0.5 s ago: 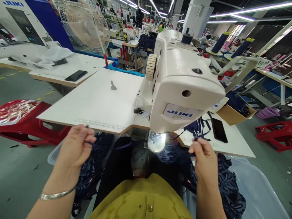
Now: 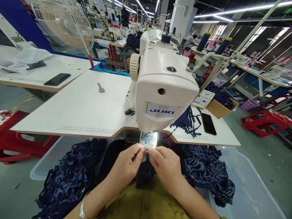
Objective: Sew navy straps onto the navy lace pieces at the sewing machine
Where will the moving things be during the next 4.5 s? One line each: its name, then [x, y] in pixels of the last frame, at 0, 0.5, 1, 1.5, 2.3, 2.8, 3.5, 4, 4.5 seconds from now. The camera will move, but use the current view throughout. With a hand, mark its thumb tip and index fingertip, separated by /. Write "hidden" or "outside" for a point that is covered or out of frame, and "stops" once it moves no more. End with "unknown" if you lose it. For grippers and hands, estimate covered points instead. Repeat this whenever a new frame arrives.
navy lace bra piece with strap: [146, 167] [147, 166] [154, 161] [148, 168] [147, 166] [145, 163] [139, 160] [140, 158] [149, 143]
left hand: [145, 151]/[145, 158] [143, 159]/[147, 153] [149, 160]/[150, 152] [145, 159]/[142, 165] [149, 160]/[149, 159] [151, 165]/[150, 169] [152, 166]/[155, 163] [154, 165]/[152, 167] [149, 147]/[149, 143]
right hand: [151, 153]/[147, 149] [153, 155]/[145, 147] [160, 147]/[157, 148] [153, 163]/[149, 161] [151, 157]/[148, 160] [154, 162]/[154, 161] [156, 164]/[158, 166] [157, 163]/[159, 166] [153, 144]/[154, 142]

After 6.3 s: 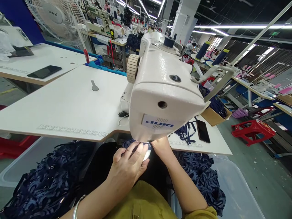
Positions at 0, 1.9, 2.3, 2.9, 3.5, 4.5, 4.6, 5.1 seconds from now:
navy lace bra piece with strap: [139, 146] hidden [113, 156] [86, 166] hidden hidden hidden hidden
navy lace bra piece: hidden [201, 162] [193, 170] [164, 172] [151, 157] [149, 153] stops
right hand: [149, 133]/[145, 133] [175, 169]/[180, 162] [202, 167]/[197, 170] [139, 183]/[142, 164] [151, 152]/[152, 155] [151, 142]/[147, 145] [151, 142]/[148, 146] [151, 141]/[150, 149]

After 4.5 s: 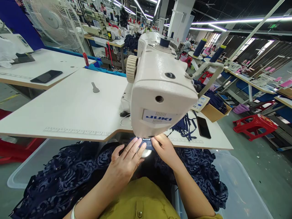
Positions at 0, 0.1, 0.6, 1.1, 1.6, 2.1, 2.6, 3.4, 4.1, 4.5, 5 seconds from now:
navy lace bra piece: [151, 150] [150, 149] [150, 149] [151, 149] [159, 154] [144, 160] [149, 163] [149, 164] [151, 160] [148, 164] [151, 154]
left hand: [143, 158]/[146, 145] [143, 159]/[146, 145] [143, 157]/[147, 146] [144, 161]/[144, 145] [145, 156]/[147, 145] [125, 155]/[137, 146] [136, 159]/[148, 147] [133, 157]/[144, 145] [136, 155]/[149, 144] [129, 162]/[140, 156] [153, 169]/[152, 146]
right hand: [153, 139]/[149, 142] [153, 139]/[149, 143] [153, 138]/[152, 145] [154, 140]/[152, 135] [165, 147]/[163, 147] [146, 142]/[148, 148] [154, 137]/[154, 138] [152, 136]/[153, 137] [174, 119]/[176, 118] [182, 122]/[180, 125] [178, 130]/[180, 129]

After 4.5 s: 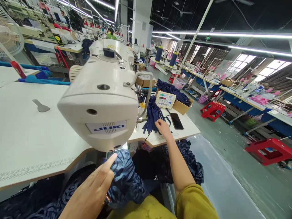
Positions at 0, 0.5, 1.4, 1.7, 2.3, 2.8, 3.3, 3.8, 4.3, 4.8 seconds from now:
navy lace bra piece: [124, 178] [125, 166] [122, 178] [122, 178] [124, 169] [125, 167] [125, 164] [125, 162] [125, 160] [122, 161]
navy strap: hidden [158, 127] [143, 143] [140, 140] [135, 142] [132, 145] hidden hidden hidden hidden
left hand: [99, 186]/[114, 173] [130, 180]/[124, 157] [113, 178]/[123, 165] [109, 179]/[121, 167] [114, 180]/[127, 167] [116, 178]/[127, 165] [122, 175]/[126, 161] [126, 166]/[124, 155] stops
right hand: [156, 122]/[156, 126] [155, 131]/[157, 129] [140, 149]/[137, 149] [131, 147]/[129, 141] [125, 149]/[128, 149] [125, 150]/[127, 149] [126, 146]/[127, 149] [125, 143]/[123, 148] [125, 144]/[120, 149] [121, 144]/[115, 143]

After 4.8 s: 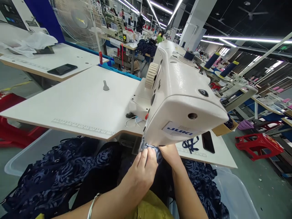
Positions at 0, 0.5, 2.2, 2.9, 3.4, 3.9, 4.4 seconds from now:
navy lace bra piece: [153, 155] [154, 156] [143, 164] [120, 161] [147, 181] stops
navy strap: hidden hidden hidden [177, 154] [155, 164] [150, 167] [152, 169]
left hand: [155, 162]/[155, 150] [154, 163]/[156, 152] [131, 163]/[127, 160] unknown
right hand: [155, 139]/[151, 136] [157, 140]/[151, 136] [155, 133]/[152, 134] [225, 146]/[222, 148] [158, 169]/[155, 164] [153, 172]/[149, 174] [154, 172]/[149, 176]

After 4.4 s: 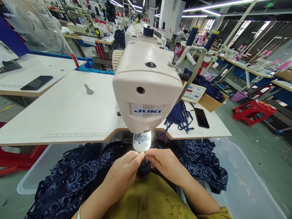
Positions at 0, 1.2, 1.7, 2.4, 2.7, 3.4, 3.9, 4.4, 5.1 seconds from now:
navy lace bra piece: [144, 165] [148, 165] [146, 168] [147, 167] [142, 158] [144, 149] [149, 148] [150, 147] [148, 151]
navy strap: [145, 156] [152, 148] [160, 157] [157, 145] [149, 138] [149, 134] hidden hidden hidden
left hand: [138, 161]/[148, 156] [141, 158]/[137, 162] [143, 160]/[144, 163] [146, 159]/[143, 159] [136, 154]/[131, 145] [141, 154]/[149, 147] [145, 149]/[148, 140] [144, 148]/[148, 139] [145, 151]/[144, 140]
right hand: [147, 158]/[144, 162] [156, 150]/[153, 150] [148, 159]/[150, 159] [148, 156]/[148, 154] [147, 145]/[146, 143] [150, 133]/[150, 135] [147, 127]/[144, 131] [147, 127]/[144, 130] [153, 131]/[151, 133]

